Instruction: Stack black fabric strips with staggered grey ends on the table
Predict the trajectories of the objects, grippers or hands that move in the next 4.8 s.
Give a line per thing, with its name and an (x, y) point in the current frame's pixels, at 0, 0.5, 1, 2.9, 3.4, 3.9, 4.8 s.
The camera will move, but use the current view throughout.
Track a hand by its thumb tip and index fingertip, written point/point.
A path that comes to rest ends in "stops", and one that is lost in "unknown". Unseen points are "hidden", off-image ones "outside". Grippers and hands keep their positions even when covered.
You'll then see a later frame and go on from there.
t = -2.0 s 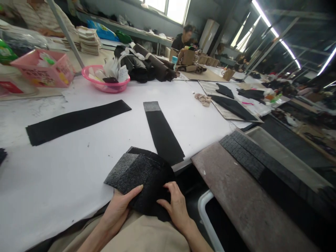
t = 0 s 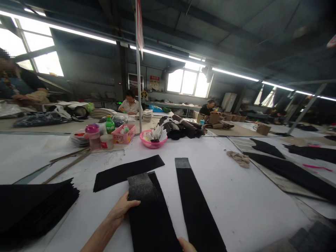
thick bundle of black strips with staggered grey ends: (151, 223) (155, 219) hidden (150, 235) (149, 235) (148, 236) (149, 230)
left hand: (141, 201)/(140, 191) (135, 189)/(133, 183) (119, 179)/(124, 176) outside unknown

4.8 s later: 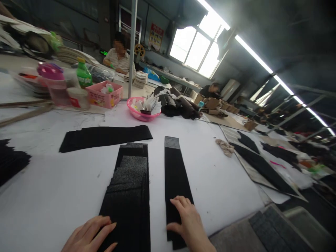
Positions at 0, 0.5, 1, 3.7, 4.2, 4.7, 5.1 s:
thick bundle of black strips with staggered grey ends: (128, 200) (127, 194) (127, 188) stops
thin stack of black strips with grey ends: (177, 183) (177, 183) (177, 183) (173, 180) (183, 190) stops
single black strip with grey edge: hidden hidden (181, 195) hidden hidden (135, 237) outside

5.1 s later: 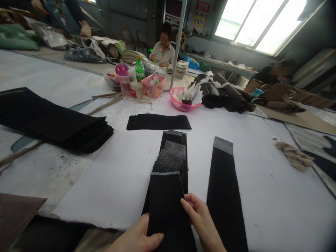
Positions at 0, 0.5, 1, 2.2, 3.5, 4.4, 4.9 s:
single black strip with grey edge: (169, 220) (168, 217) (168, 211) (162, 206) stops
left hand: (170, 237)/(176, 221) (158, 193)/(154, 194) (162, 183)/(154, 190) (157, 172)/(151, 181) stops
right hand: (182, 197)/(181, 201) (178, 188)/(184, 195) (181, 182)/(185, 194) (178, 180)/(181, 190) stops

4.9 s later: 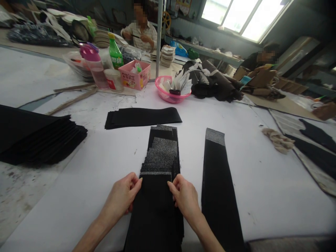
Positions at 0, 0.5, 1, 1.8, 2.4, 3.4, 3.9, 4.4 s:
left hand: (143, 179)/(137, 189) (142, 179)/(136, 189) (144, 184)/(157, 176) (145, 182)/(153, 173) (144, 181)/(147, 177) (144, 177)/(144, 179) (143, 176)/(148, 171) (141, 176)/(148, 172)
right hand: (171, 182)/(174, 190) (171, 182)/(164, 174) (171, 184)/(164, 174) (172, 184)/(170, 174) (171, 180)/(169, 179) (159, 174)/(158, 174) (160, 173)/(155, 172) (157, 175)/(152, 173)

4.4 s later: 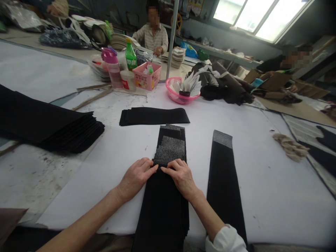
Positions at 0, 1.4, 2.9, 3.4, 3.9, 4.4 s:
left hand: (152, 170)/(158, 167) (154, 175)/(162, 170) (151, 175)/(157, 171) (155, 176)/(164, 170) (155, 176)/(164, 170) (159, 177)/(167, 171)
right hand: (167, 171)/(162, 168) (168, 173)/(164, 171) (172, 174)/(164, 169) (171, 174)/(164, 170) (175, 175)/(171, 172) (176, 176)/(171, 172)

